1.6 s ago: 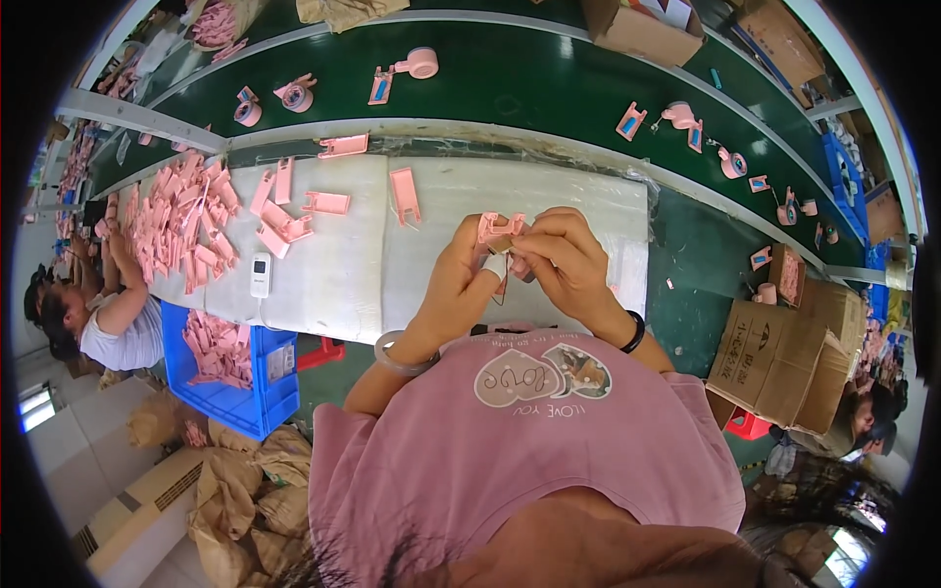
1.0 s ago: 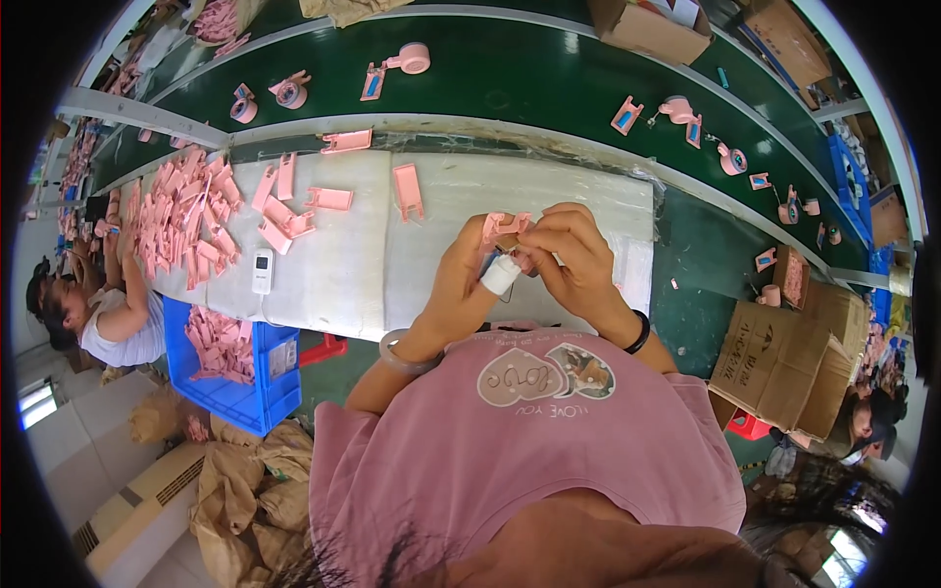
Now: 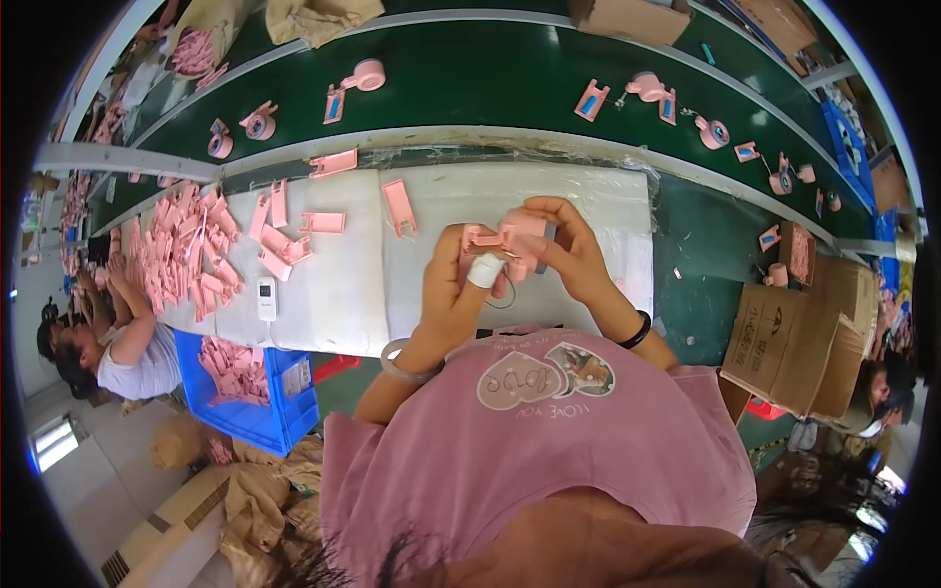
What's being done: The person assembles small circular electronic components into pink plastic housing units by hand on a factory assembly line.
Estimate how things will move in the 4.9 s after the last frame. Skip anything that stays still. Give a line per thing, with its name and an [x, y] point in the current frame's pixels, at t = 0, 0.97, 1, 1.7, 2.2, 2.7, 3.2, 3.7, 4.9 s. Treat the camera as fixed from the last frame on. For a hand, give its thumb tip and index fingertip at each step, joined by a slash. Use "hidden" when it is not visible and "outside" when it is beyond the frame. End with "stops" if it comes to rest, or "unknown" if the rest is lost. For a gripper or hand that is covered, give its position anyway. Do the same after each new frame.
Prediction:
pink fan housing with blue battery and wired round head: [488, 243] [510, 237] [510, 235] [489, 126] [432, 104] [351, 103] stops
pink fan housing with blue battery and wired round head: [591, 100] [591, 100] [591, 100] [591, 100] [591, 100] [540, 76] [515, 209] [471, 262] [492, 235]
left hand: [490, 257]/[494, 240] [480, 247]/[477, 236] [480, 245]/[477, 234] [472, 134]/[470, 136] [425, 98]/[417, 99] [484, 164]/[473, 129] [505, 252]/[513, 199] [488, 260]/[479, 210] [494, 260]/[508, 220]
right hand: [531, 242]/[522, 206] [519, 245]/[540, 199] [519, 244]/[539, 199] [508, 142]/[521, 116] [572, 104]/[573, 96] [533, 152]/[534, 145] [532, 254]/[512, 243] [530, 263]/[529, 255] [530, 250]/[529, 238]

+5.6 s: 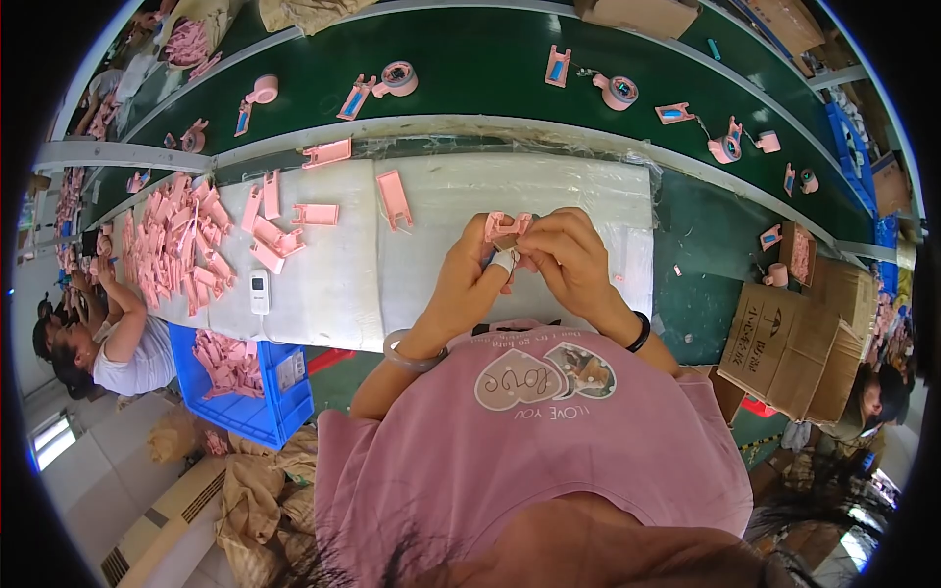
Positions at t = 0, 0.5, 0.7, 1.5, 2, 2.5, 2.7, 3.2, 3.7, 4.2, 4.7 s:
pink fan housing with blue battery and wired round head: [504, 232] [503, 230] [502, 230] [504, 233] [483, 240] [484, 246] [478, 251] [474, 230] [383, 104] [330, 93] [330, 93]
pink fan housing with blue battery and wired round head: [557, 66] [557, 66] [557, 66] [557, 66] [557, 66] [557, 66] [557, 66] [557, 66] [557, 66] [563, 34] [609, 252]
left hand: [496, 267]/[516, 225] [510, 252]/[514, 223] [509, 249]/[513, 222] [508, 251]/[516, 234] [483, 237]/[481, 230] [484, 238]/[484, 232] [481, 240]/[482, 237] [474, 211]/[478, 213] [380, 80]/[381, 79] [393, 95]/[387, 77] [454, 207]/[479, 204]
right hand: [529, 250]/[526, 241] [522, 245]/[521, 237] [527, 246]/[522, 235] [524, 236]/[520, 205] [530, 239]/[542, 187] [528, 239]/[556, 185] unknown

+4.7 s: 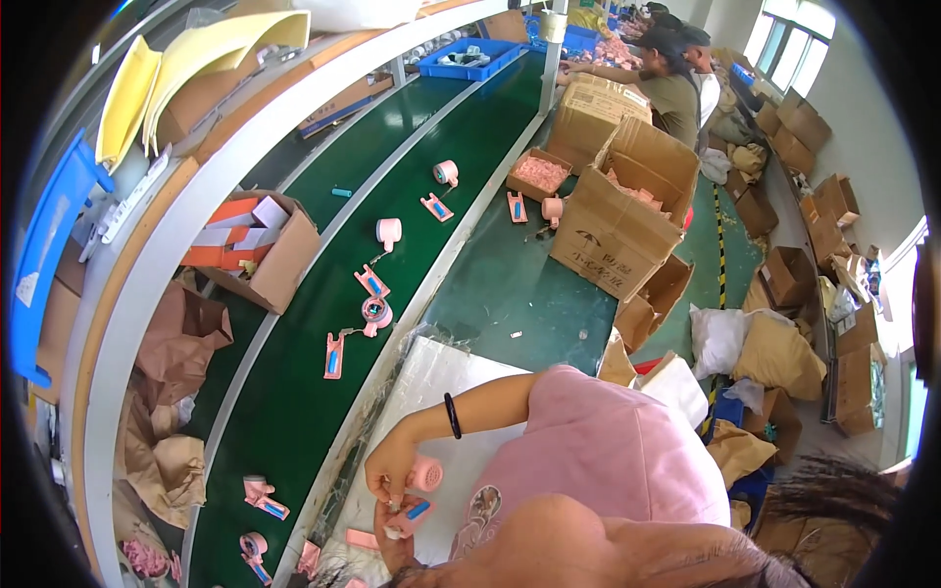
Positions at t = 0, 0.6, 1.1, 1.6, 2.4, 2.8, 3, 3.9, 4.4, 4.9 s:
pink fan housing with blue battery and wired round head: [410, 514] [431, 540] [436, 538] [354, 560] [358, 561] [350, 569] [348, 566] [342, 575] [348, 577] [352, 563]
left hand: [387, 515]/[397, 488] [407, 515]/[390, 500] [392, 524]/[379, 505] [416, 524]/[388, 494] [429, 522]/[400, 492] [417, 515]/[395, 495] [411, 512]/[398, 494] [395, 518]/[388, 512] stops
right hand: [398, 507]/[398, 501] [411, 491]/[402, 487] [400, 501]/[385, 499] [422, 490]/[406, 496] [423, 499]/[409, 501] [420, 502]/[406, 503] [420, 503]/[405, 503] [411, 492]/[372, 452] [415, 495]/[371, 463] [415, 496]/[372, 464]

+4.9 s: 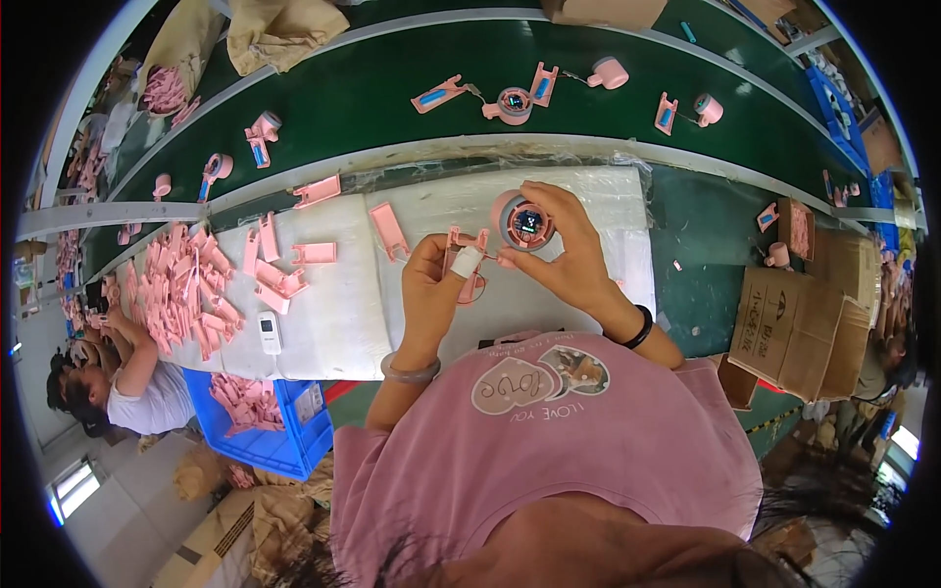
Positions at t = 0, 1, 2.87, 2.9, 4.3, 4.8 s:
pink fan housing with blue battery and wired round head: [468, 257] [465, 234] [244, 132] stops
pink fan housing with blue battery and wired round head: [437, 94] [437, 94] [385, 261] [386, 266] [439, 261] [443, 254]
left hand: [472, 252]/[468, 244] [469, 241]/[468, 237] [453, 253]/[461, 223] [451, 255]/[465, 232] [476, 277]/[484, 232] [479, 276]/[491, 233]
right hand: [509, 257]/[527, 191] [503, 244]/[516, 185] [494, 247]/[485, 254] [496, 252]/[487, 259] [498, 257]/[492, 252] [498, 254]/[494, 247]

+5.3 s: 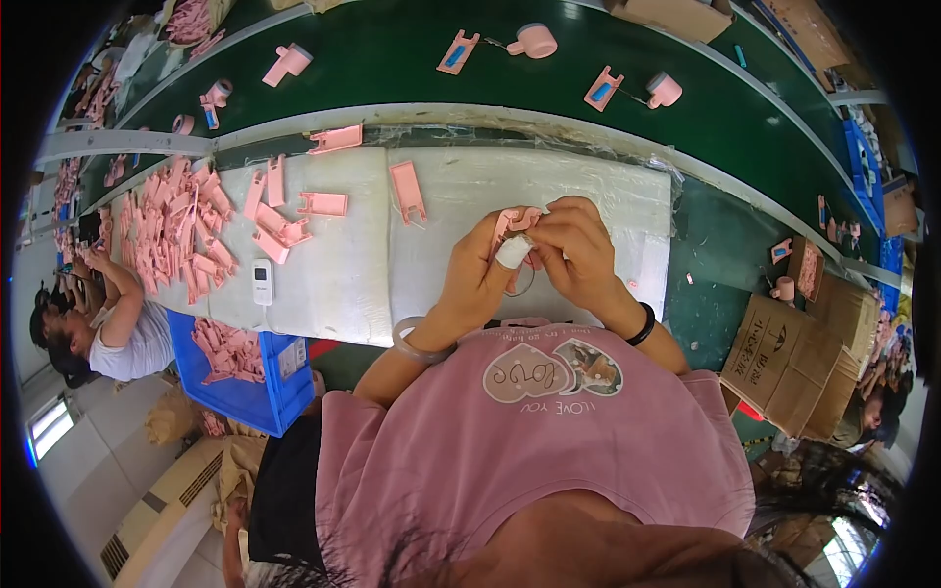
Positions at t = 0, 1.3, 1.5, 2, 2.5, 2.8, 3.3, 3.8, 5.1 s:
pink fan housing with blue battery and wired round head: [515, 226] [527, 223] [529, 219] [529, 221] [521, 222] [521, 224] [515, 224] [512, 221] [486, 142]
left hand: [523, 241]/[534, 215] [484, 223]/[484, 214] [487, 222]/[487, 214] [484, 223]/[485, 217] [485, 216]/[488, 215] [483, 218]/[489, 216] [483, 220]/[490, 222] [480, 219]/[489, 212] [451, 179]/[465, 164]
right hand: [530, 244]/[533, 232] [535, 228]/[569, 163] stops

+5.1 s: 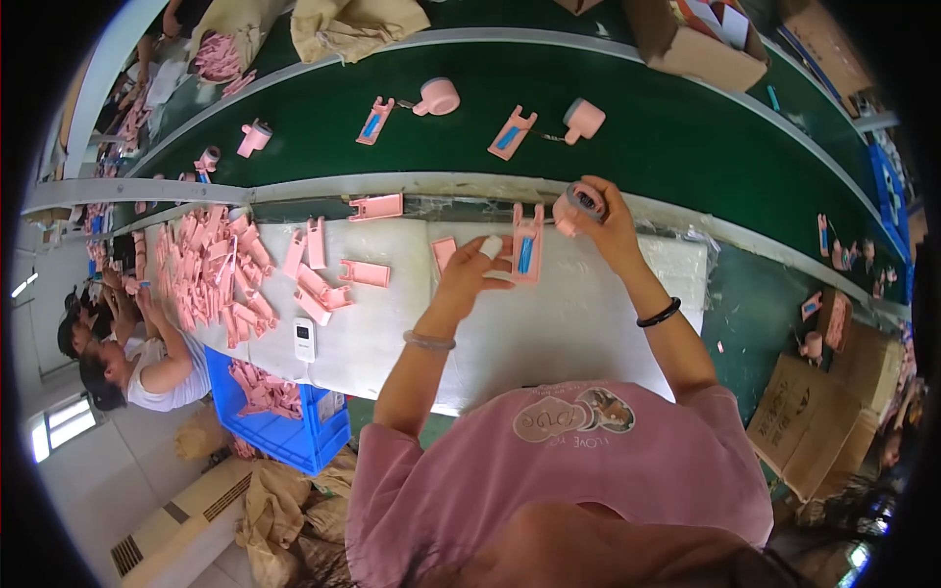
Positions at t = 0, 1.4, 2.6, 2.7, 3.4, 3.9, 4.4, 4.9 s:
pink fan housing with blue battery and wired round head: [526, 245] [531, 181] stops
pink fan housing with blue battery and wired round head: [375, 121] [507, 293] [542, 330] [545, 327] [554, 337] [557, 334] [534, 328] [522, 331]
left hand: [489, 255]/[503, 237] [489, 295]/[506, 273] [537, 337]/[550, 294] [527, 347]/[554, 299] [547, 346]/[564, 306] [556, 336]/[566, 307] [539, 329]/[532, 307] [522, 316]/[516, 304]
right hand: [570, 212]/[583, 180] [537, 299]/[533, 293] [567, 329]/[571, 322] [566, 330]/[570, 324] [569, 329]/[573, 327] [569, 330]/[574, 328] [572, 314]/[581, 263] [568, 316]/[597, 265]

